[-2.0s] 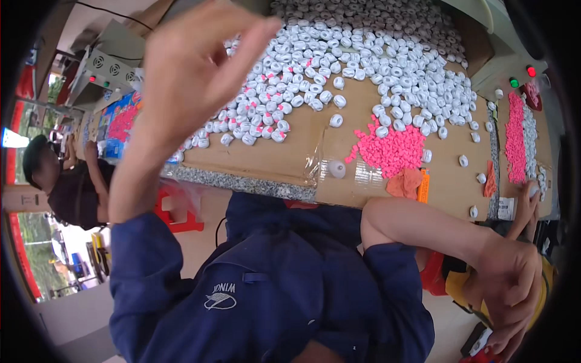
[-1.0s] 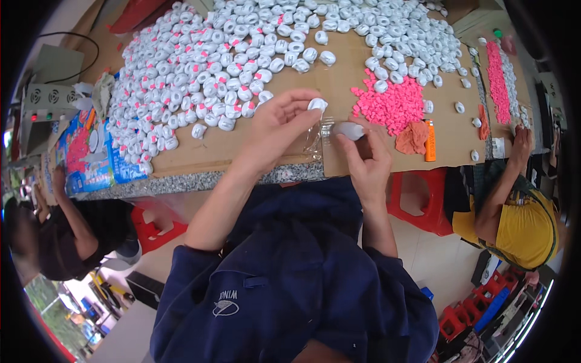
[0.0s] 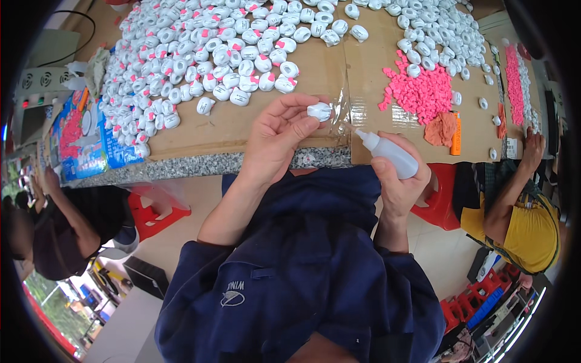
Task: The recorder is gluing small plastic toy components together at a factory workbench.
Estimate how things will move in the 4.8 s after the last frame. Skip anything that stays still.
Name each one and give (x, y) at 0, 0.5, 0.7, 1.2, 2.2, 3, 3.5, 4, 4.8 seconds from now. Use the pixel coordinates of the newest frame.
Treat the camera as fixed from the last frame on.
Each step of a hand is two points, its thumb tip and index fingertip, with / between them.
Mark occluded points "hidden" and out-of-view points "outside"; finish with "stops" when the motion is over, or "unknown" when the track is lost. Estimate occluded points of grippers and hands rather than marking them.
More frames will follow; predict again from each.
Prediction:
translucent glue bottle: (391, 155) (389, 151) (387, 148) (389, 148) (394, 135) (374, 118) stops
white plastic toy shell: (319, 112) (320, 111) (319, 111) (318, 109) (325, 126) (349, 147) (360, 151) (362, 152) (356, 163)
small pink plastic piece: hidden hidden hidden hidden hidden (378, 106) (384, 116) (374, 150) (356, 161)
left hand: (313, 120)/(316, 98) (315, 120)/(319, 98) (315, 119)/(319, 98) (314, 118)/(318, 95) (313, 134)/(316, 111) (324, 152)/(328, 129) (334, 156)/(340, 135) (344, 159)/(344, 135) (342, 170)/(350, 155)
right hand: (370, 157)/(383, 134) (371, 149)/(378, 131) (370, 148)/(376, 130) (376, 146)/(379, 129) (377, 137)/(394, 116) (391, 110)/(386, 96) (391, 124)/(394, 112) (379, 156)/(384, 147) (360, 163)/(363, 157)

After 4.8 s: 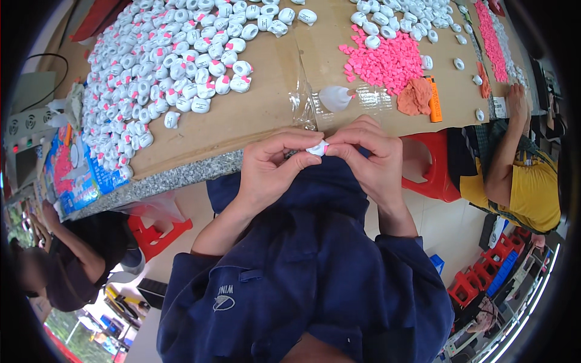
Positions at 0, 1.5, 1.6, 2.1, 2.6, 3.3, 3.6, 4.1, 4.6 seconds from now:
translucent glue bottle: (335, 98) (379, 131) (378, 140) (356, 143) (356, 140) (357, 139) (370, 134) (334, 96) (334, 97)
white plastic toy shell: hidden (286, 87) (284, 106) (284, 120) (283, 119) (281, 118) (285, 120) (295, 136) (306, 134)
left hand: (313, 159)/(318, 142) (278, 99)/(277, 74) (285, 118)/(282, 92) (287, 134)/(285, 107) (286, 132)/(284, 105) (285, 131)/(281, 105) (289, 136)/(284, 108) (295, 145)/(294, 121) (305, 146)/(305, 120)
right hand: (331, 148)/(333, 141) (365, 145)/(379, 110) (363, 153)/(375, 119) (339, 154)/(347, 128) (341, 149)/(346, 124) (343, 147)/(348, 125) (350, 145)/(357, 120) (334, 114)/(346, 88) (362, 98)/(359, 89)

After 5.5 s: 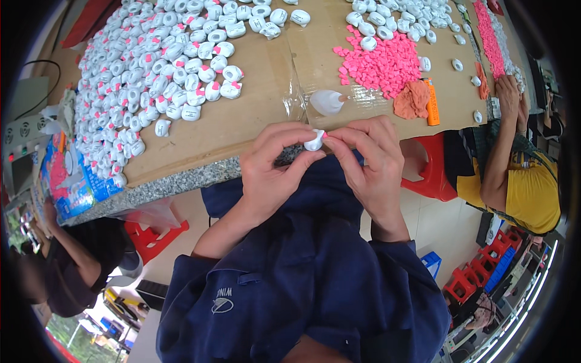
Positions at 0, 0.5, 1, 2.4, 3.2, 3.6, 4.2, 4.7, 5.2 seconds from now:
white plastic toy shell: (313, 141) (311, 141) (312, 153) (261, 131) hidden hidden hidden hidden hidden
small pink plastic piece: (324, 136) (320, 142) (320, 150) hidden hidden hidden hidden hidden hidden
left hand: (312, 153)/(309, 133) (315, 154)/(313, 143) (309, 164)/(313, 145) (271, 137)/(265, 117) (211, 278)/(214, 267) (221, 295)/(223, 287) (213, 295)/(215, 288) (179, 139)/(175, 133) (238, 40)/(233, 28)
right hand: (333, 141)/(340, 133) (328, 149)/(327, 139) (322, 158)/(327, 144) (333, 155)/(330, 143) (356, 115)/(357, 102) (352, 115)/(352, 107) (351, 117)/(352, 108) (332, 125)/(346, 87) (328, 114)/(333, 92)

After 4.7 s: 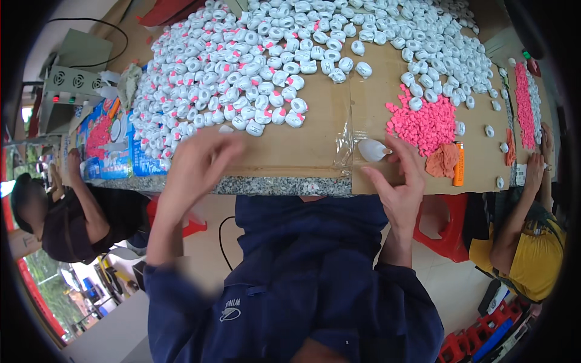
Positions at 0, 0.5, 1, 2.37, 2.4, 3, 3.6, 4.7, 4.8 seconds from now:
translucent glue bottle: (373, 150) (380, 152) (386, 197) (388, 193) (393, 190) (376, 155) stops
white plastic toy shell: (308, 66) (309, 72) (325, 161) (326, 157) (326, 157) (334, 175) (350, 182) (352, 196) (350, 193)
small pink plastic piece: hidden hidden hidden hidden hidden (387, 134) (389, 184) (359, 195) (356, 192)
left hand: (236, 148)/(233, 142) (308, 77)/(306, 65) (325, 173)/(326, 145) (326, 168)/(328, 146) (327, 169)/(328, 147) (329, 184)/(334, 162) (342, 191)/(351, 169) (349, 198)/(355, 190) (347, 197)/(353, 187)
right hand: (371, 170)/(389, 139) (369, 160)/(377, 142) (373, 200)/(386, 175) (372, 197)/(382, 177) (375, 196)/(385, 176) (385, 164)/(394, 148) (391, 188)/(394, 183) (361, 196)/(366, 193) (358, 194)/(363, 191)

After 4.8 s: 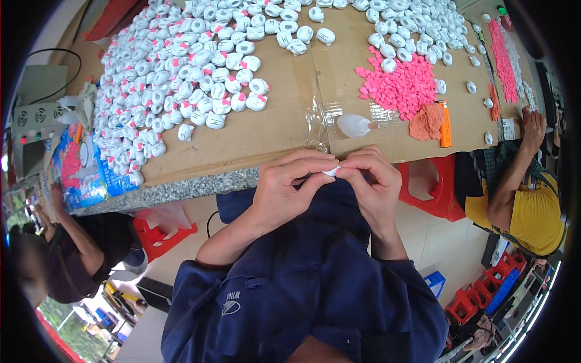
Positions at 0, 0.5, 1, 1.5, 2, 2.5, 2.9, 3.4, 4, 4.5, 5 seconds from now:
translucent glue bottle: (354, 125) (354, 125) (382, 155) (375, 164) (378, 162) (379, 135) (352, 123) stops
white plastic toy shell: (331, 171) (301, 109) (270, 54) stops
white plastic toy shell: (297, 47) (298, 45) (304, 129) (306, 138) (305, 142) (303, 145) (307, 150) (321, 153) (331, 154) (332, 168) (256, 108)
small pink plastic piece: hidden hidden hidden hidden hidden hidden hidden (376, 135) (357, 152) (340, 167) (266, 103)
small pink plastic piece: hidden hidden hidden hidden hidden hidden hidden (373, 129) (355, 136) stops
left hand: (329, 175)/(334, 163) (295, 51)/(294, 34) (313, 139)/(316, 115) (309, 150)/(314, 125) unknown
right hand: (340, 169)/(345, 166) (348, 140)/(366, 119) (371, 164)/(386, 135) (357, 171)/(368, 145) (360, 168)/(372, 144) (366, 142)/(379, 118) (381, 123)/(385, 108) (382, 144)/(383, 137) (349, 162)/(344, 148) (345, 168)/(346, 162) (363, 165)/(376, 148)

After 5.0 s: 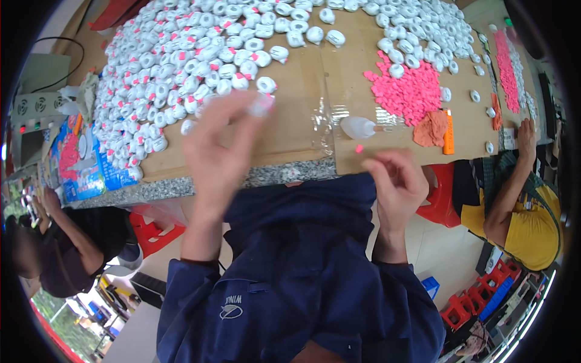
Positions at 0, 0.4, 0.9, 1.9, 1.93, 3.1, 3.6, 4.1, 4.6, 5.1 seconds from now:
translucent glue bottle: (359, 127) (398, 124) (403, 143) (369, 158) (369, 158) (374, 156) (370, 110) (357, 108) stops
white plastic toy shell: (314, 34) (314, 34) (311, 37) (302, 132) (302, 132) (301, 133) (301, 144) (314, 152) (327, 154) (330, 165)
small pink plastic piece: (359, 148) (359, 148) (359, 148) (359, 148) (359, 148) (359, 148) (359, 148) (359, 130) (338, 151) (339, 164)
left hand: (260, 119)/(256, 99) (317, 112)/(321, 98) (309, 45)/(312, 30) (298, 140)/(303, 119) (298, 139)/(303, 118) (295, 139)/(302, 120) (299, 155)/(303, 130) (310, 161)/(313, 139) (326, 167)/(327, 141) (324, 173)/(333, 157)
right hand: (364, 167)/(377, 150) (383, 131)/(395, 113) (386, 149)/(393, 128) (363, 163)/(366, 141) (363, 163)/(365, 141) (359, 160)/(364, 141) (363, 122)/(374, 97) (368, 134)/(371, 126) (348, 157)/(349, 149) (342, 167)/(345, 156)

